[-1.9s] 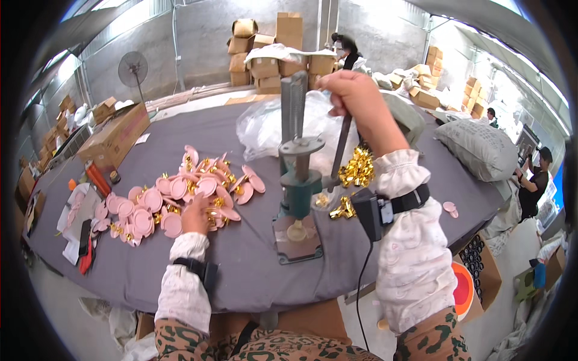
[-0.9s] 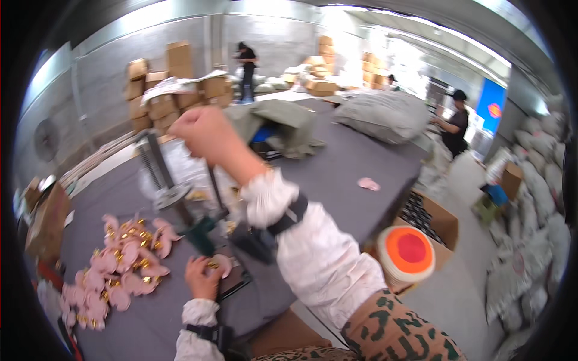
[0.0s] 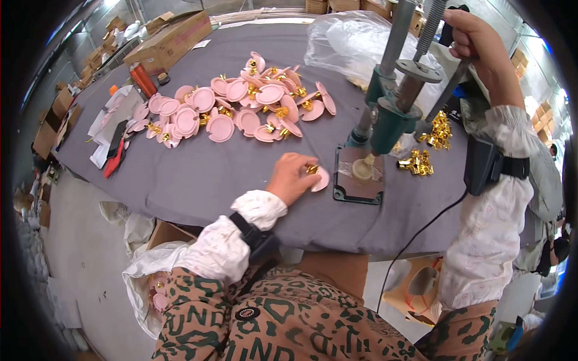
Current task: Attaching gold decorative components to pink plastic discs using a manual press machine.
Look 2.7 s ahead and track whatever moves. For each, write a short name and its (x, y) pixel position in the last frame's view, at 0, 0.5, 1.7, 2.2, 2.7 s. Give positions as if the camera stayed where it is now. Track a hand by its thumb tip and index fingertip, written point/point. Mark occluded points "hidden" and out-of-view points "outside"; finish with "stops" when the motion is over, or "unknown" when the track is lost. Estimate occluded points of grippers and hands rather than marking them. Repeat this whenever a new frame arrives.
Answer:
pink disc with gold knob: (316, 178) hidden (300, 180) (296, 186) hidden
pink disc with gold knob: (268, 133) (342, 168) (367, 172) (295, 180) hidden
left hand: (317, 174)/(316, 158) (335, 152)/(338, 147) (371, 168)/(365, 147) (289, 188)/(286, 175) (158, 247)/(155, 235)
right hand: (448, 13)/(451, 23) (449, 13)/(454, 27) (463, 20)/(454, 24) (444, 11)/(434, 11) (455, 18)/(459, 28)

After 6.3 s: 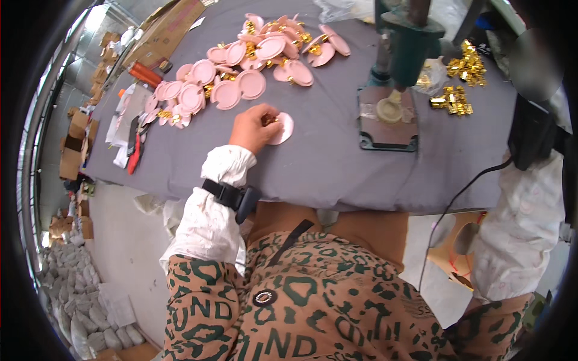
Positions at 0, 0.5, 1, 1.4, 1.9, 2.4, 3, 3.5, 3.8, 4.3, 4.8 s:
metal press lever: hidden (465, 12) (434, 50) (484, 28) (472, 7) (460, 0) (473, 103) (454, 1) (456, 1) (463, 6) (477, 11)
pink disc with gold knob: (280, 128) (396, 119) (355, 99) (395, 113) (311, 132) (311, 132) (311, 132) (313, 136) (313, 138) hidden hidden
pink disc with gold knob: (299, 73) (299, 73) (299, 73) (299, 73) (300, 75) (384, 114) (397, 115) (332, 121) (309, 130) hidden hidden
pink disc with gold knob: (251, 85) (251, 85) (251, 85) (251, 85) (251, 85) (251, 85) (251, 85) (251, 85) (251, 85) (251, 85) (273, 99)
left hand: (281, 130)/(275, 112) (395, 118)/(386, 84) (344, 110)/(311, 69) (397, 116)/(384, 77) (298, 95)/(306, 79) (386, 124)/(377, 108) (398, 121)/(390, 91) (344, 114)/(332, 97) (308, 141)/(301, 128) (187, 235)/(178, 227) (264, 101)/(257, 88)

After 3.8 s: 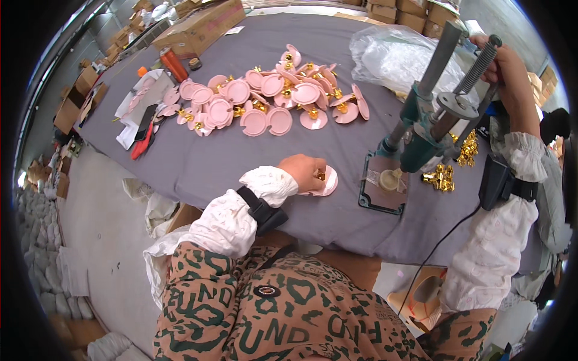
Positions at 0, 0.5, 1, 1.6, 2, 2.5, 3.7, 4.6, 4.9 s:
metal press lever: (479, 113) (483, 116) (491, 128) (486, 124) (488, 128) (484, 125) (484, 121) (495, 117) (486, 122)
pink disc with gold knob: (279, 121) (279, 121) (300, 139) (320, 157) (338, 189) (382, 187) (351, 168) (321, 169) (321, 169)
left hand: (321, 186)/(317, 172) (188, 234)/(178, 224) (290, 136)/(288, 122) (314, 157)/(306, 150) (315, 197)/(318, 183) (371, 190)/(370, 165) (354, 176)/(355, 153) (326, 115)/(326, 98) (367, 110)/(375, 108)
right hand: (484, 37)/(475, 40) (489, 41)/(478, 41) (493, 47)/(483, 48) (501, 49)/(489, 50) (506, 55)/(497, 58) (497, 51)/(493, 59) (497, 49)/(485, 49) (506, 55)/(496, 55) (499, 51)/(490, 53)

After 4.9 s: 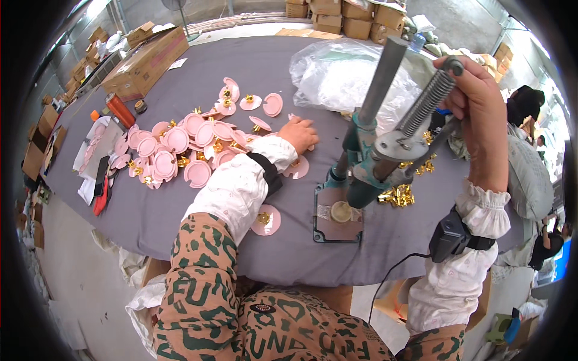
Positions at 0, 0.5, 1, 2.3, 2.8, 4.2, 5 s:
metal press lever: (435, 146) (434, 148) (424, 172) (433, 136) (427, 129) (427, 153) (436, 128)
pink disc with gold knob: (265, 219) (265, 219) (265, 219) (262, 235) (250, 223) hidden hidden
pink disc with gold knob: hidden (335, 204) (339, 209) (257, 219) (241, 225) hidden hidden
pink disc with gold knob: hidden (241, 193) (241, 193) (241, 193) (241, 193) (338, 212) (301, 223)
left hand: (309, 139)/(317, 136) (335, 209)/(335, 194) (345, 214)/(342, 199) (262, 223)/(252, 212) (243, 215)/(236, 209) (351, 215)/(347, 199) (306, 222)/(300, 206)
right hand: (449, 61)/(438, 65) (446, 57)/(450, 70) (474, 131)/(464, 121) (456, 62)/(431, 34) (441, 36)/(427, 21) (485, 105)/(481, 77) (446, 51)/(425, 29)

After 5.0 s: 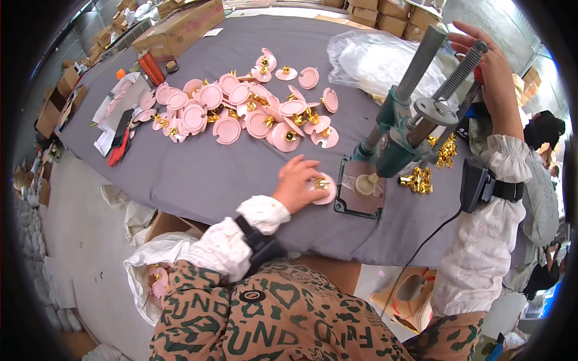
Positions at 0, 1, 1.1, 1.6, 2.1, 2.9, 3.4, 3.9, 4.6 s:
metal press lever: (459, 113) (448, 161) (437, 198) (464, 129) (458, 128) (459, 129) (457, 134) (459, 131) (462, 126)
pink disc with gold knob: (322, 188) (290, 186) (290, 186) (290, 186) (290, 186) (298, 195) (212, 210) hidden hidden
pink disc with gold knob: (286, 136) (286, 136) (286, 136) (286, 136) (286, 136) (286, 136) (286, 136) (286, 136) (368, 185)
pink disc with gold knob: hidden (360, 182) (366, 185) (367, 186) (364, 183) (278, 198) (195, 218) hidden hidden
left hand: (324, 192)/(320, 175) (360, 189)/(358, 155) (364, 194)/(365, 155) (368, 187)/(364, 160) (363, 185)/(363, 166) (292, 192)/(281, 180) (208, 213)/(201, 209) (208, 212)/(200, 202) (368, 186)/(369, 154)
right hand: (471, 45)/(454, 23) (513, 170)/(485, 167) (434, 261)/(421, 258) (488, 63)/(473, 51) (480, 62)/(470, 51) (488, 67)/(473, 53) (493, 75)/(475, 52) unknown

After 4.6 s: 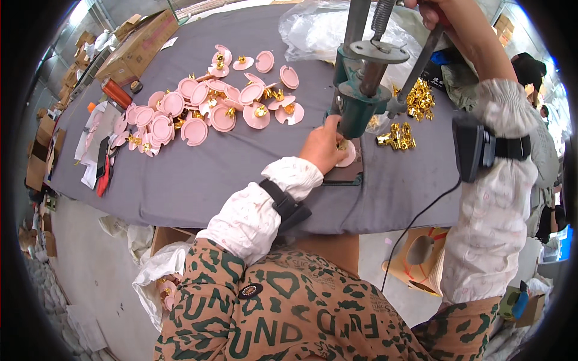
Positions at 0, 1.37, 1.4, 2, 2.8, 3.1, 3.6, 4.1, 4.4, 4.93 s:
metal press lever: (420, 65) (420, 68) (422, 70) (417, 62) (414, 61) (417, 58) (413, 55) (412, 52) (411, 57) (414, 95)
pink disc with gold knob: (343, 153) (287, 176) (287, 176) hidden hidden (288, 180) hidden hidden hidden hidden
pink disc with gold knob: (256, 115) (289, 124) (304, 134) (342, 152) (334, 150) (287, 173) (161, 274) hidden hidden hidden
pink disc with gold knob: (289, 113) (289, 113) (289, 113) (289, 113) (289, 113) (289, 113) (289, 113) (290, 114) (319, 137) (332, 150)
left hand: (343, 153)/(337, 121) (283, 126)/(279, 108) (294, 133)/(290, 113) (341, 153)/(342, 120) (332, 149)/(326, 119) (281, 174)/(280, 158) (161, 267)/(155, 257) (295, 108)/(286, 100) (319, 157)/(320, 137) (320, 176)/(319, 159)
right hand: outside outside outside outside outside outside outside outside outside (473, 66)/(449, 76)

